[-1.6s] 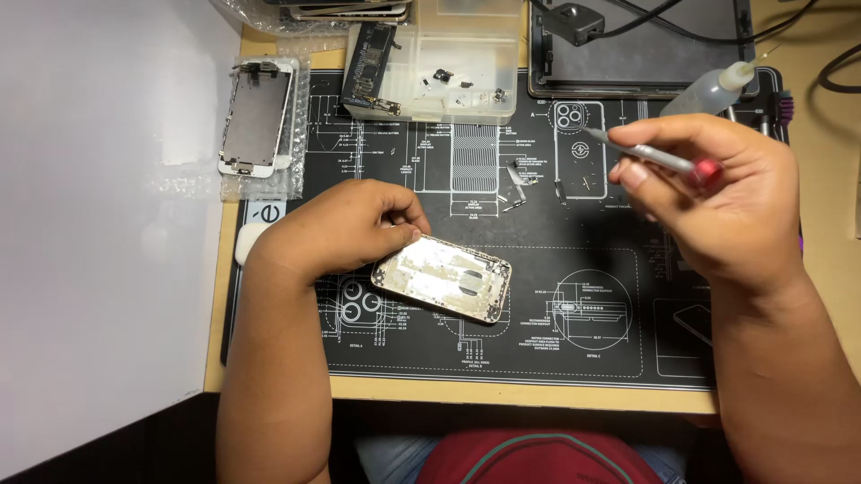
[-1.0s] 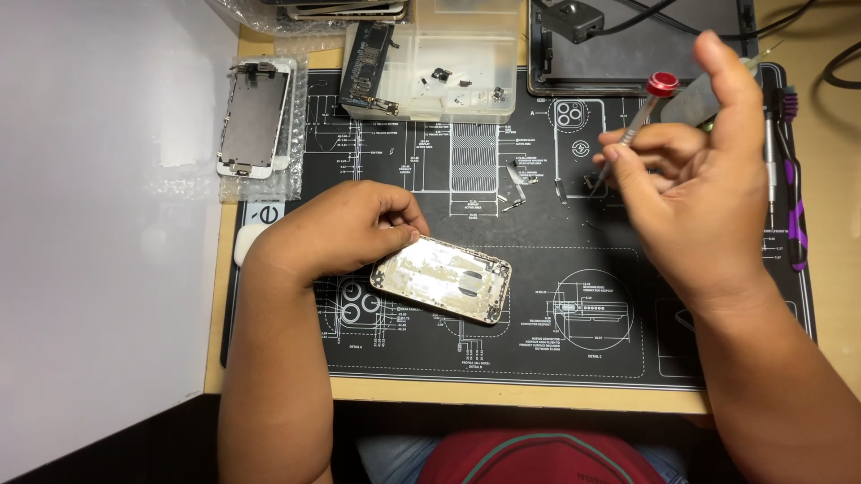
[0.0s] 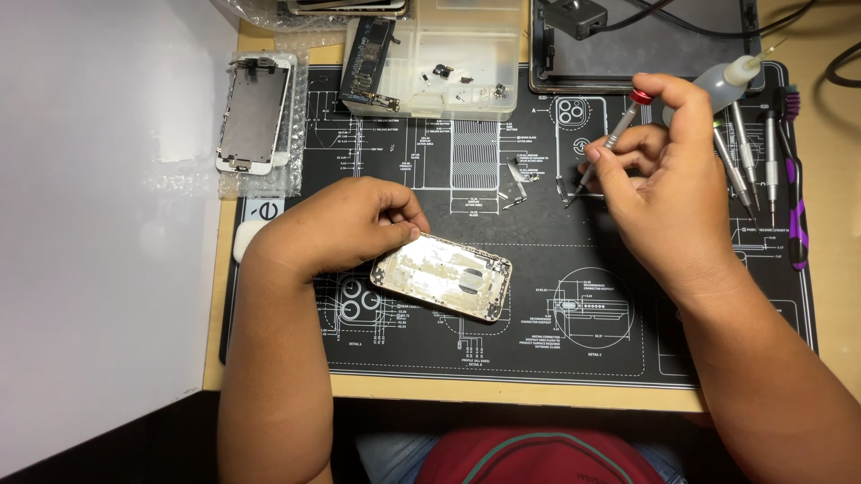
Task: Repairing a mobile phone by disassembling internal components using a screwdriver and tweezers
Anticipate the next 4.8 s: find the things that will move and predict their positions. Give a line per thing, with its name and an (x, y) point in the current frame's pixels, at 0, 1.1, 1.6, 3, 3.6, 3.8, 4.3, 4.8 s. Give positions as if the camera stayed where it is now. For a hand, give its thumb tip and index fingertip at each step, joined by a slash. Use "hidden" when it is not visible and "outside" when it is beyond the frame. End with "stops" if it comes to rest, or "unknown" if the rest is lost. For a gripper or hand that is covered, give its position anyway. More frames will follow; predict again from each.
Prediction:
gold phone back housing: (441, 276) (441, 276) (441, 275) (435, 253) (424, 203) (430, 202) (439, 209) (438, 209)
silver screwdriver with red cap: (607, 147) (546, 179) (547, 179) (572, 227) (514, 209) (489, 213) (452, 227) (451, 229)
left hand: (408, 230)/(425, 239) (408, 231)/(426, 239) (407, 230)/(425, 238) (395, 220)/(405, 231) (371, 195)/(386, 195) (380, 194)/(392, 198) (387, 205)/(395, 207) (387, 202)/(394, 207)
right hand: (596, 149)/(639, 88) (529, 181)/(571, 126) (529, 179)/(572, 125) (560, 224)/(576, 226) (512, 224)/(525, 214) (491, 231)/(483, 202) (461, 241)/(448, 222) (457, 243)/(446, 226)

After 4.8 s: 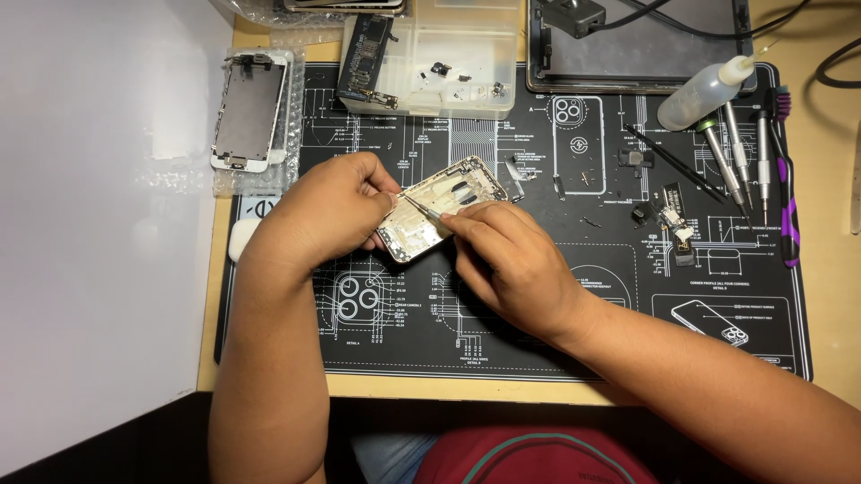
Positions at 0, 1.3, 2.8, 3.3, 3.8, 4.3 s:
gold phone back housing: (437, 207) (439, 226) (430, 239) stops
silver screwdriver with red cap: (451, 226) (444, 248) (434, 264) stops
left hand: (386, 200)/(393, 204) (388, 232)/(393, 231) (375, 250)/(385, 252) stops
right hand: (456, 240)/(446, 223) (442, 258)/(434, 245) (439, 273)/(424, 259) (430, 280)/(425, 242) (445, 269)/(429, 249) (427, 284)/(422, 258)

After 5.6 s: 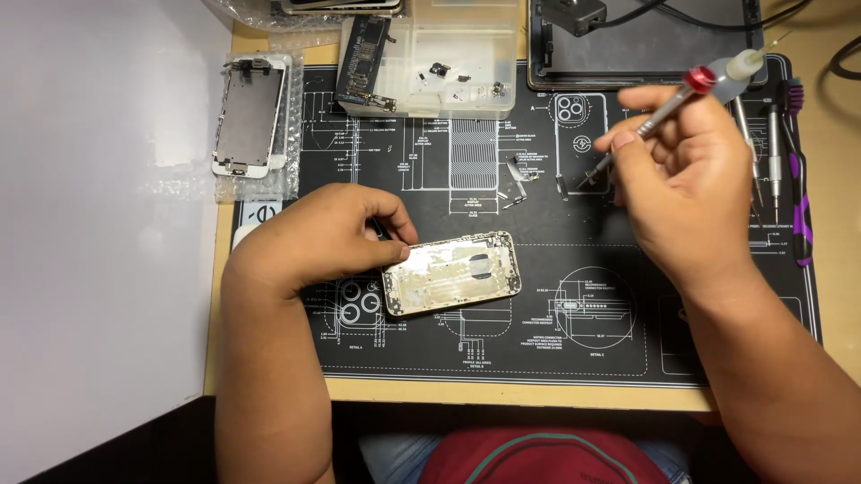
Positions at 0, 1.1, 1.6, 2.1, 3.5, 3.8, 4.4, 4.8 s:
gold phone back housing: (452, 273) (453, 266) (447, 279) (446, 280) (446, 281) (447, 280) (433, 286) (432, 286)
silver screwdriver with red cap: (642, 132) (607, 145) (554, 172) (553, 173) (584, 165) (599, 153) (529, 189) (530, 184)
left hand: (401, 254)/(413, 248) (404, 243)/(417, 241) (402, 255)/(414, 253) (403, 255)/(414, 253) (401, 254)/(412, 254) (400, 255)/(414, 254) (386, 257)/(396, 263) (383, 256)/(398, 264)
right hand: (621, 133)/(625, 101) (588, 157)/(630, 84) (532, 172)/(586, 108) (533, 171)/(590, 114) (568, 160)/(627, 99) (579, 149)/(649, 89) (509, 190)/(565, 134) (508, 185)/(561, 131)

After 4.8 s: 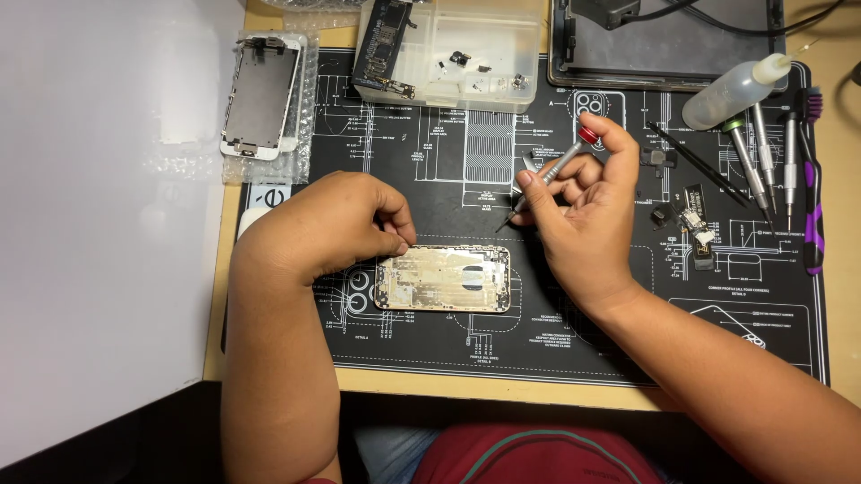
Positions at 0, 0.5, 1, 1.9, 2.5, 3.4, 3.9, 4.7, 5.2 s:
gold phone back housing: (443, 278) (442, 278) (442, 278) (419, 232) (420, 240) (415, 241) (421, 243) stops
silver screwdriver with red cap: (548, 179) (549, 177) (549, 178) (608, 178) (572, 190) (475, 275) (450, 281) stops
left hand: (394, 246)/(408, 254) (396, 248)/(410, 254) (399, 245)/(406, 255) (434, 268)/(398, 202) (452, 235)/(388, 184) (392, 254)/(374, 259) (399, 258)/(381, 263) (407, 263)/(387, 265) (407, 262)/(387, 266)
right hand: (526, 179)/(583, 126) (526, 176)/(584, 122) (528, 179)/(586, 122) (594, 173)/(689, 135) (580, 177)/(588, 171) (477, 274)/(458, 261) (457, 286)/(440, 272) stops

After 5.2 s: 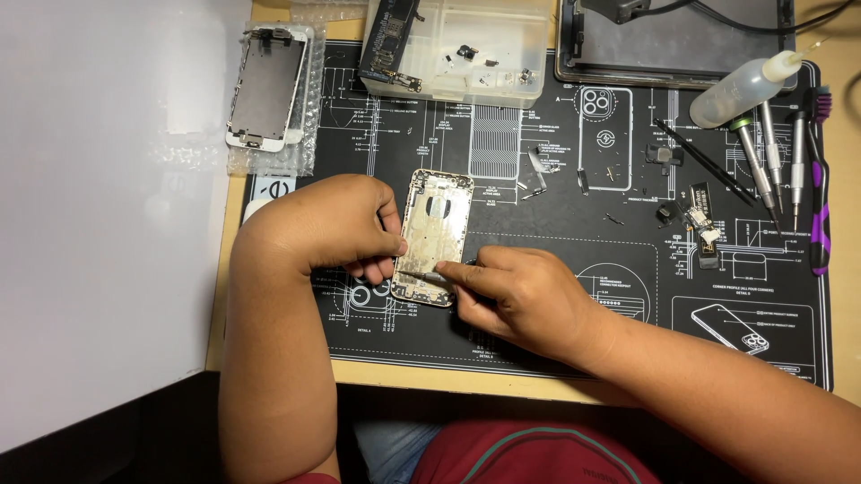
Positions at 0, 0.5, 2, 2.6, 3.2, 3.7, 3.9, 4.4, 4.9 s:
silver screwdriver with red cap: (455, 277) (454, 279) (450, 284) (450, 284) (450, 284) (449, 283) (449, 284) (466, 282) (476, 277)
left hand: (413, 254)/(393, 258) (411, 254)/(391, 258) (405, 246)/(391, 258) (405, 246)/(390, 258) (404, 246)/(391, 258) (402, 246)/(389, 258) (402, 246)/(391, 258) (407, 248)/(392, 256) (411, 201)/(402, 184)
right hand: (462, 283)/(446, 270) (461, 284)/(445, 269) (435, 289)/(425, 255) (448, 290)/(437, 267) (438, 295)/(432, 259) (446, 294)/(432, 267) (448, 291)/(435, 270) (454, 297)/(464, 277) (461, 281)/(492, 279)

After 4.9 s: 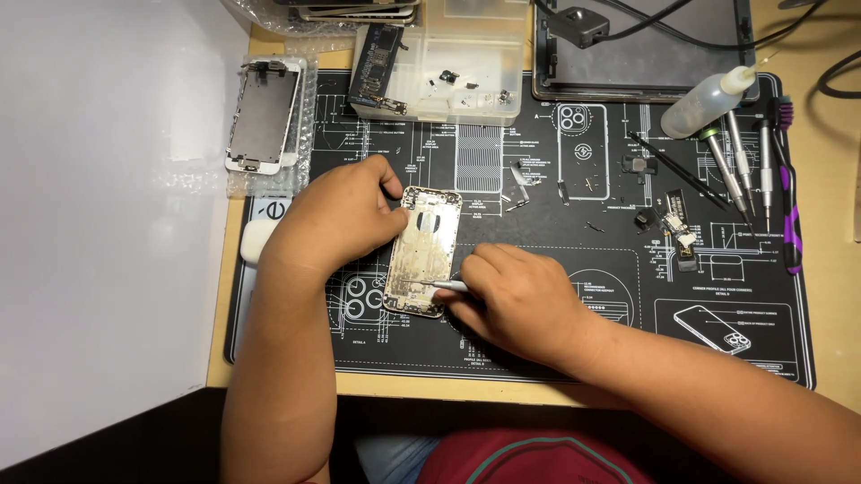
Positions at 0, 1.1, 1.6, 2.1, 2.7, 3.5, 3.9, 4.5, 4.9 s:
gold phone back housing: (422, 251) (445, 275) (469, 288) (498, 296) stops
silver screwdriver with red cap: (465, 286) (498, 254) (517, 251) (530, 243) (533, 231) (604, 166) (606, 172) (557, 210) (558, 210)
tiny metal phone part: (513, 207) (513, 207) (513, 207) (513, 207) (523, 203) (542, 197) (539, 194) (505, 217) (502, 215)
left hand: (401, 216)/(393, 201) (413, 242)/(409, 238) (425, 263)/(417, 258) (498, 204)/(497, 197) (503, 196)/(494, 192) (534, 186)/(538, 187) (535, 191)/(541, 187) (494, 221)/(491, 216) (488, 218)/(480, 215)
right hand: (451, 291)/(480, 288) (498, 281)/(517, 276) (505, 273)/(532, 270) (520, 276)/(552, 266) (518, 266)/(551, 258) (550, 196)/(543, 207) (539, 200)/(534, 193) (501, 219)/(502, 209) (501, 219)/(503, 212)

